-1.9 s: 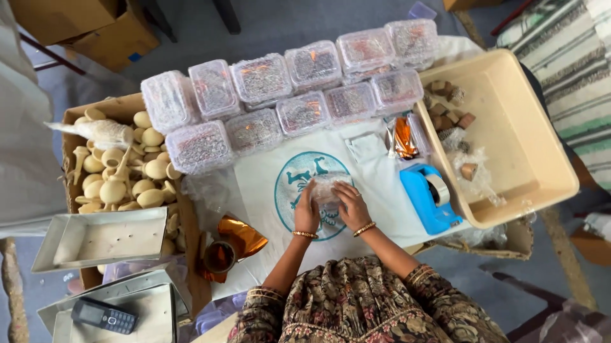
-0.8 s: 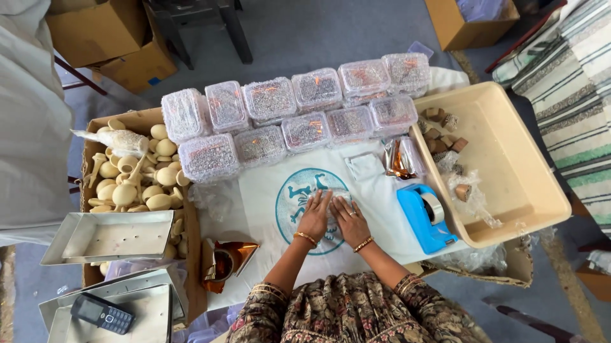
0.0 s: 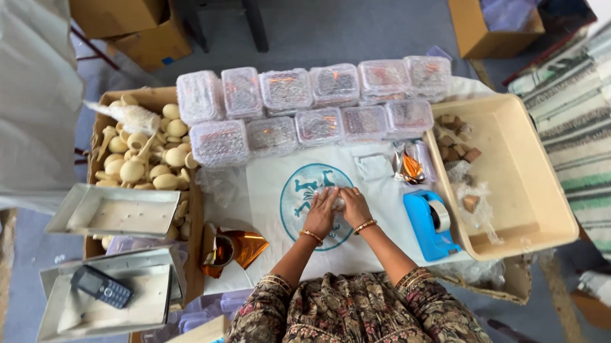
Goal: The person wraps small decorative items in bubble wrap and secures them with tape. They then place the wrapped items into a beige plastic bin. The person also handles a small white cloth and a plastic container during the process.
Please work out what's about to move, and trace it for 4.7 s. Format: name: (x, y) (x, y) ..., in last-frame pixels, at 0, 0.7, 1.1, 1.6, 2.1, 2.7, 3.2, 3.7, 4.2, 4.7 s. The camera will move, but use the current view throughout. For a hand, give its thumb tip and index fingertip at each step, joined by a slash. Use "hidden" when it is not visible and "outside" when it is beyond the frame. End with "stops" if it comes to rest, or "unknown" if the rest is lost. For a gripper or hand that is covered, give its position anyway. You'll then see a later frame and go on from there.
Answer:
bubble-wrapped plastic container: (333, 199) (329, 201) (321, 198) (320, 200) (329, 195) stops
left hand: (331, 210)/(336, 187) (311, 242)/(296, 211) (255, 297)/(252, 281) (247, 327)/(240, 315) (321, 223)/(325, 205) (345, 223)/(344, 197) (343, 223)/(340, 197) (343, 227)/(338, 197) stops
right hand: (341, 205)/(337, 191) (338, 210)/(331, 200) (334, 204)/(330, 195) (331, 203)/(324, 187) (339, 201)/(332, 185) (342, 217)/(349, 183) (448, 239)/(450, 231) (442, 240)/(438, 240) (449, 241)/(446, 242) (449, 248)/(446, 251)

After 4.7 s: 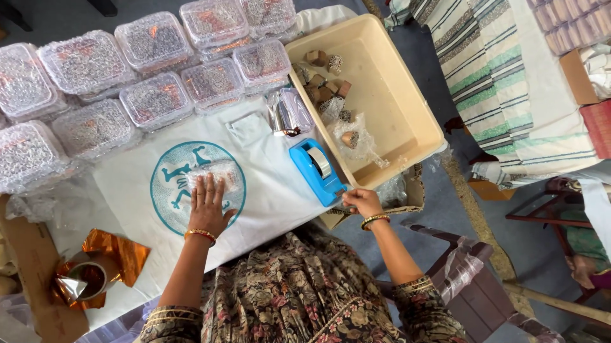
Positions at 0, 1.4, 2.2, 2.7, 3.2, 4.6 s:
left hand: (236, 209)/(221, 178) (240, 212)/(224, 183) (237, 213)/(227, 185) (231, 211)/(229, 189) (232, 209)/(225, 184) (224, 196)/(202, 167)
right hand: (344, 194)/(344, 197) (244, 186)/(243, 183) (228, 180)/(227, 175) (229, 179)/(226, 166) (237, 200)/(228, 184) (232, 197)/(226, 163)

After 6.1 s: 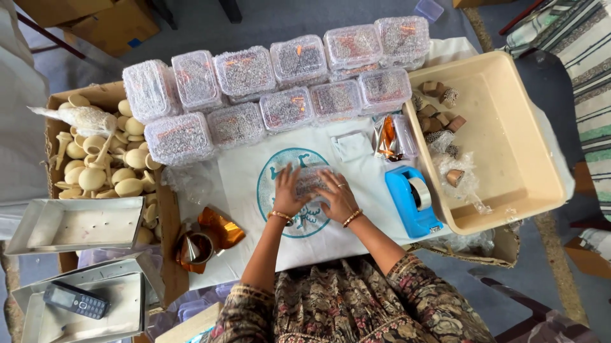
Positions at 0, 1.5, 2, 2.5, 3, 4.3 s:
bubble-wrapped plastic container: (311, 182) (271, 141) (236, 113) (229, 113) stops
left hand: (312, 196)/(299, 166) (256, 159)/(247, 150) (227, 135)/(211, 123) (241, 143)/(230, 119) (264, 191)/(257, 172) (313, 243)/(315, 228)
right hand: (322, 203)/(314, 189) (293, 147)/(302, 129) (262, 117)/(269, 105) (260, 129)/(262, 106) (319, 197)/(318, 176) (451, 125)/(454, 113)

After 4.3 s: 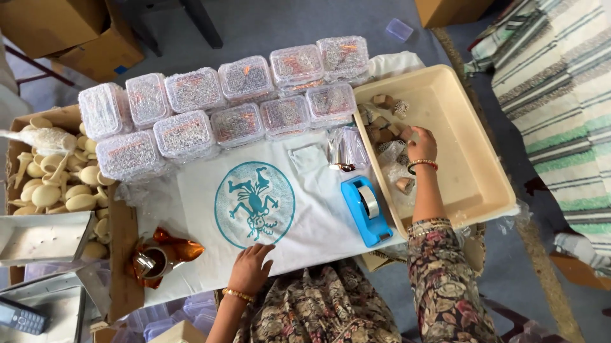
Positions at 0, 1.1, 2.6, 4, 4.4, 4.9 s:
small white cloth: (308, 158) (308, 158) (308, 158) (308, 158) (308, 158) (305, 145)
small carved wooden stamp block: hidden (405, 127) (284, 187) (280, 185) stops
large carved wooden stamp block: hidden hidden (258, 200) (248, 190) stops
left hand: (271, 261)/(273, 246) (276, 281)/(279, 265) (267, 209)/(259, 190) (262, 285)/(264, 276) (248, 271)/(251, 262) (269, 212)/(270, 201)
right hand: (411, 140)/(413, 128) (401, 133)/(408, 121) (283, 196)/(288, 178) (294, 278)/(291, 274) (298, 238)/(294, 236) (293, 167)/(297, 146)

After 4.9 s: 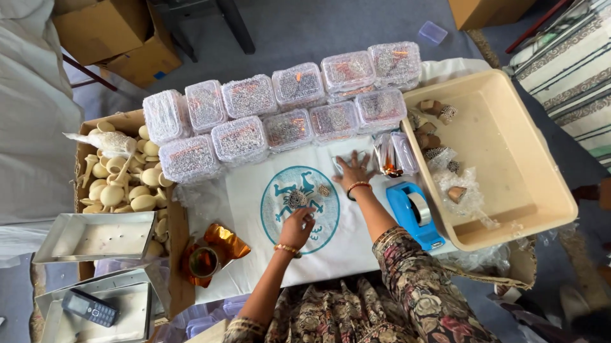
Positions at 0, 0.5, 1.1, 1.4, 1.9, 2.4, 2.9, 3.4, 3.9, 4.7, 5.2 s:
small white cloth: (347, 154) (346, 189) (338, 177) (337, 179) (340, 182) (343, 181) (347, 180) (343, 186) (344, 184) (356, 195) (349, 213)
large carved wooden stamp block: (296, 199) (296, 199) (296, 199) (296, 199) (296, 199) (296, 199) (296, 199) (296, 199) (296, 199) (296, 199) (300, 185)
left hand: (313, 221)/(314, 210) (332, 195)/(324, 187) (336, 184)/(327, 175) (342, 195)/(333, 176) (336, 190)/(332, 184) (340, 193)/(336, 184) (341, 192)/(340, 185) (340, 197)/(324, 181) (343, 194)/(338, 187) (324, 197)/(326, 195) (310, 182)/(315, 170)
right hand: (333, 176)/(337, 155) (345, 193)/(352, 180) (340, 179)/(338, 168) (341, 182)/(335, 175) (340, 184)/(337, 174) (345, 184)/(339, 172) (351, 187)/(345, 174) (345, 190)/(340, 176) (348, 188)/(344, 173) (354, 200)/(359, 186) (342, 225)/(350, 202)

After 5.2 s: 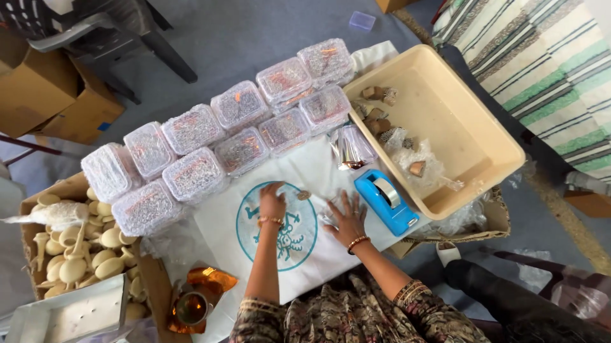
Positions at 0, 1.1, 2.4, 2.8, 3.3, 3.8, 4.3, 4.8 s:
small white cloth: (327, 216) (317, 196) (317, 196) (330, 181) (308, 198) (309, 206) (314, 209) (313, 195)
large carved wooden stamp block: (271, 203) (309, 204) (300, 197) (318, 202) (310, 210) (307, 215) (299, 202) (311, 210)
left hand: (282, 195)/(284, 183) (314, 205)/(308, 199) (309, 196)/(299, 184) (323, 200)/(321, 186) (309, 195)/(309, 185) (296, 200)/(305, 192) (284, 198)/(295, 186) (299, 201)/(309, 195)
right hand: (324, 229)/(327, 204) (317, 202)/(311, 188) (320, 199)/(312, 195) (329, 179)/(323, 180) (312, 202)/(303, 189) (310, 211)/(300, 202) (326, 211)/(305, 205) (315, 199)/(309, 186)

